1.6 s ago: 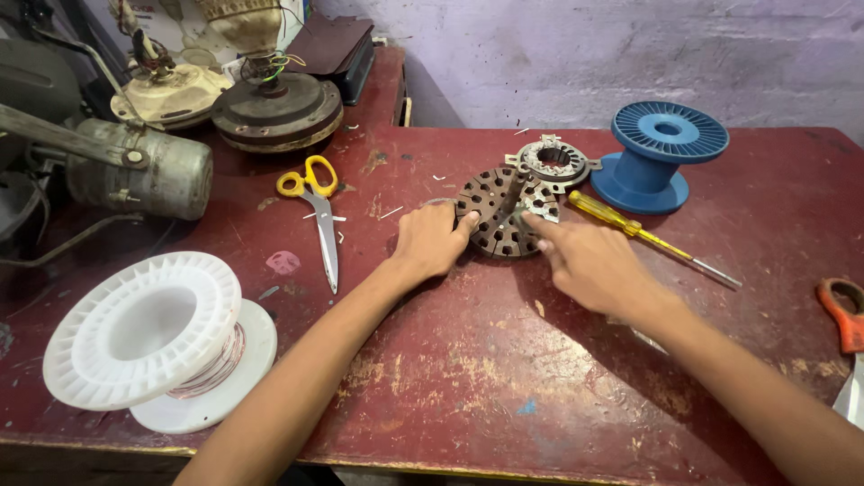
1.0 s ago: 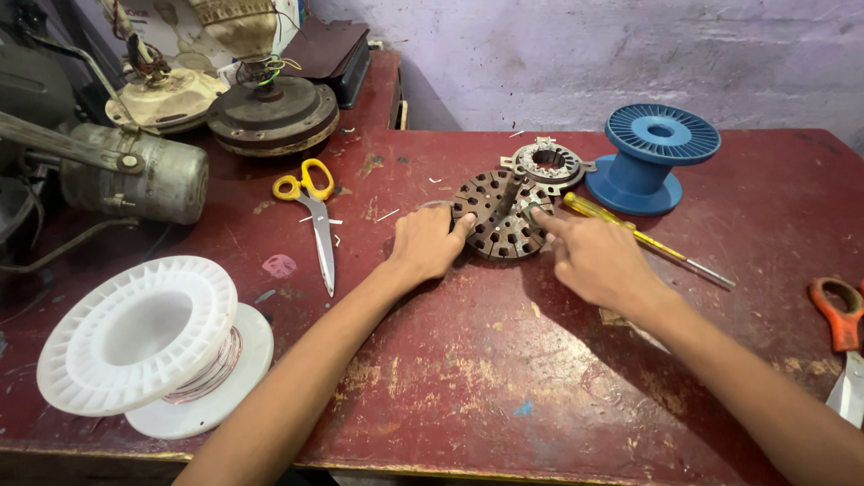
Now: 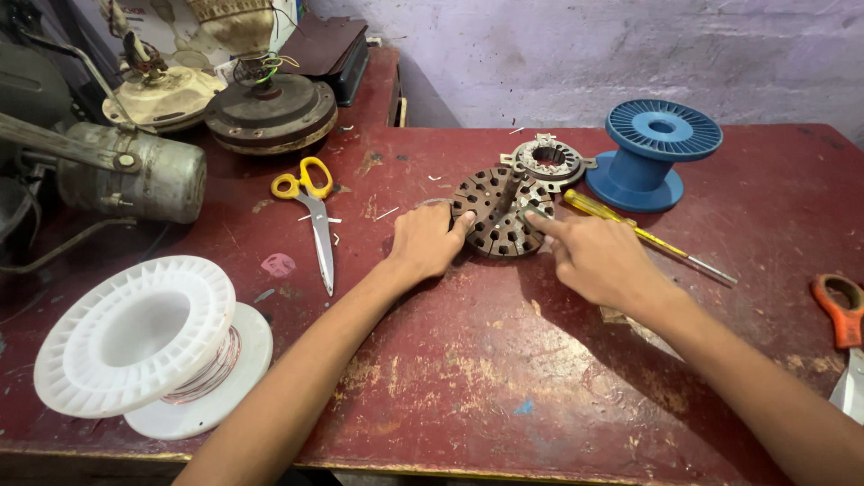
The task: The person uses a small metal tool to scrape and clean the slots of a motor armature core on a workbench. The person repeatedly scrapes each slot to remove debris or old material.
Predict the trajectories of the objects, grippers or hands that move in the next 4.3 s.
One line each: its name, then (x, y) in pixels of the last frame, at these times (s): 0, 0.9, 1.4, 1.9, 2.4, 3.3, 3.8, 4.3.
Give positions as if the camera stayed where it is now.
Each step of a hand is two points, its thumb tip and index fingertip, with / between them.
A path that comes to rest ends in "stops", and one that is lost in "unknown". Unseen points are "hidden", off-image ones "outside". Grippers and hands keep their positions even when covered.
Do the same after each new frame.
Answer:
small greenish abrasive scraper piece: (528, 213) (534, 211) (523, 218) (525, 221) (508, 226) (494, 247) (492, 249) (498, 244)
right hand: (555, 246)/(524, 212) (580, 249)/(531, 209) (574, 255)/(528, 220) (568, 253)/(526, 221) (528, 248)/(511, 234) (508, 262)/(492, 242) stops

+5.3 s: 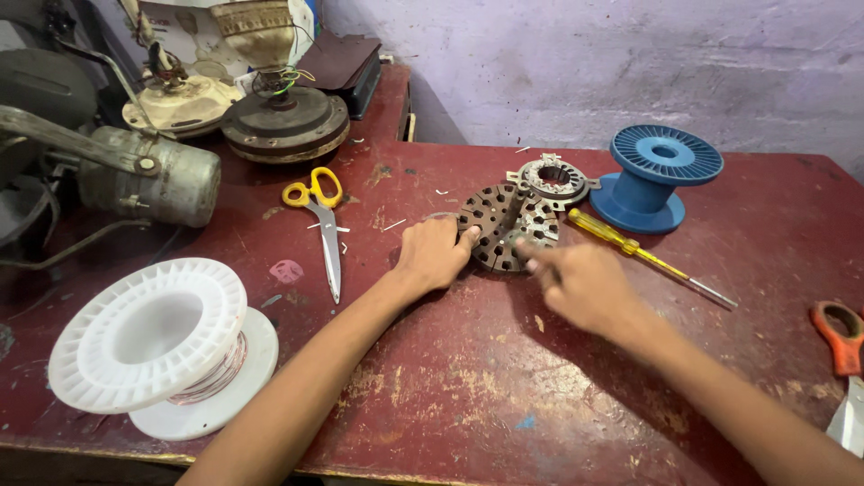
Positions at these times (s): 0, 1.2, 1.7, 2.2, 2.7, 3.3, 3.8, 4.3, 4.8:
small greenish abrasive scraper piece: (520, 244) (498, 264) (500, 262) (519, 247) (531, 239) (515, 246) (533, 233) (543, 226) (540, 229)
right hand: (545, 268)/(518, 247) (515, 285)/(494, 263) (530, 286)/(500, 262) (544, 271)/(515, 247) (553, 264)/(530, 244) (542, 275)/(514, 254) (550, 260)/(532, 242) (560, 250)/(541, 232) (558, 251)/(536, 225)

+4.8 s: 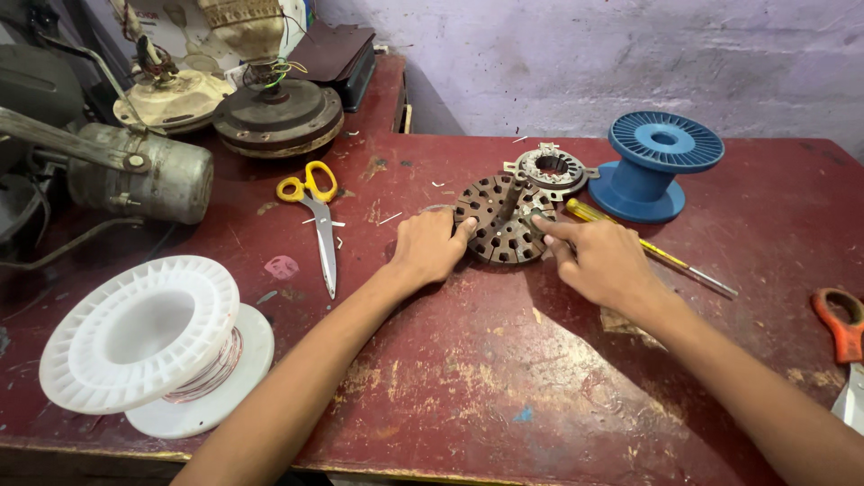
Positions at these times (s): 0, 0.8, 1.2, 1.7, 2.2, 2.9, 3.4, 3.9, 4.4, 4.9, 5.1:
small greenish abrasive scraper piece: (536, 219) (498, 246) (538, 214) (538, 218) (533, 224) (542, 212) (550, 208) (547, 212) (534, 224) (489, 271) (492, 256)
right hand: (554, 240)/(532, 215) (515, 270)/(495, 248) (557, 237)/(536, 210) (556, 241)/(538, 217) (555, 246)/(528, 220) (562, 237)/(540, 206) (564, 227)/(540, 196) (567, 233)/(546, 206) (560, 248)/(536, 227) (520, 288)/(492, 270) (522, 273)/(493, 257)

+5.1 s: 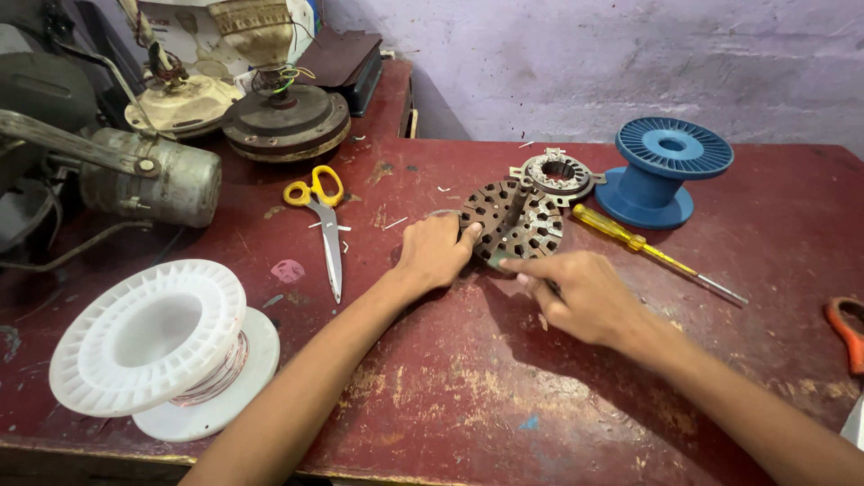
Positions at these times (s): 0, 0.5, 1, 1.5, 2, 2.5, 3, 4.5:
small greenish abrasive scraper piece: (499, 263) (502, 260) (499, 259) (527, 248) (535, 261) (510, 254) stops
right hand: (530, 281)/(501, 264) (521, 282)/(502, 258) (520, 283)/(502, 259) (543, 272)/(526, 248) (549, 277)/(551, 279) (534, 279)/(509, 256) stops

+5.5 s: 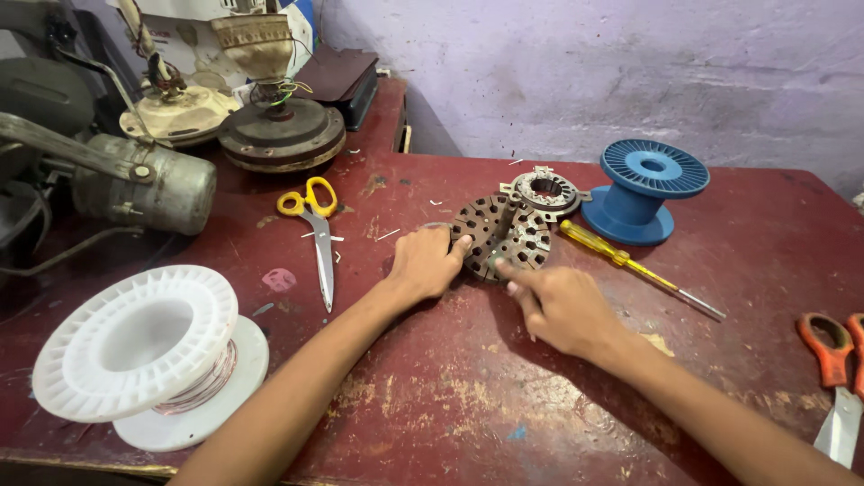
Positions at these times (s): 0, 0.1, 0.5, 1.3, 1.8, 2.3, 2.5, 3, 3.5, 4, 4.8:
small greenish abrasive scraper piece: (499, 266) (498, 262) (497, 264) (534, 239) (505, 263) (497, 266) (531, 240) (507, 259) (495, 271) (524, 247) (495, 269)
right hand: (515, 285)/(493, 261) (523, 285)/(498, 262) (520, 286)/(495, 264) (562, 265)/(534, 243) (531, 282)/(501, 262) (523, 287)/(494, 261) (552, 264)/(533, 239) (531, 281)/(505, 259) (516, 296)/(495, 270) (545, 271)/(527, 248) (524, 288)/(493, 266)

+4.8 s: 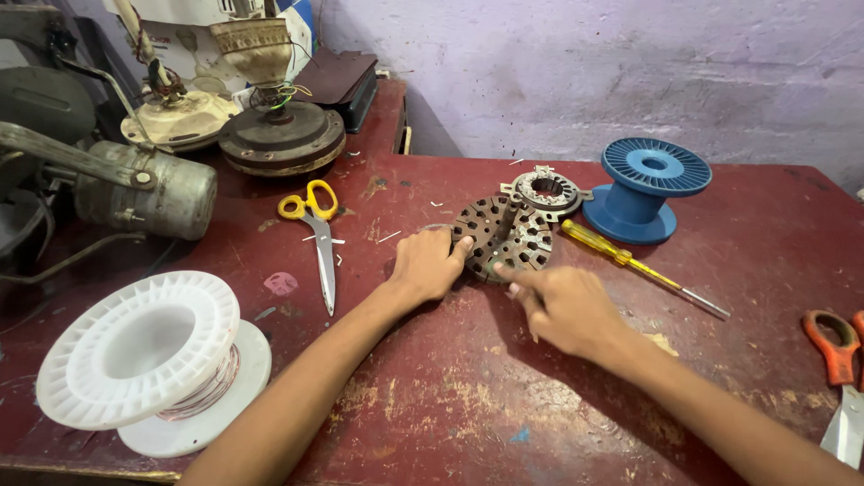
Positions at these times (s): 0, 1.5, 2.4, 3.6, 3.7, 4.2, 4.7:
small greenish abrasive scraper piece: (497, 270) (514, 251) (527, 246) (548, 234) (529, 245) (533, 240) (535, 239)
right hand: (525, 289)/(495, 267) (540, 279)/(515, 253) (557, 272)/(529, 250) (572, 259)/(544, 230) (560, 279)/(528, 252) (567, 276)/(527, 241) (569, 272)/(531, 238)

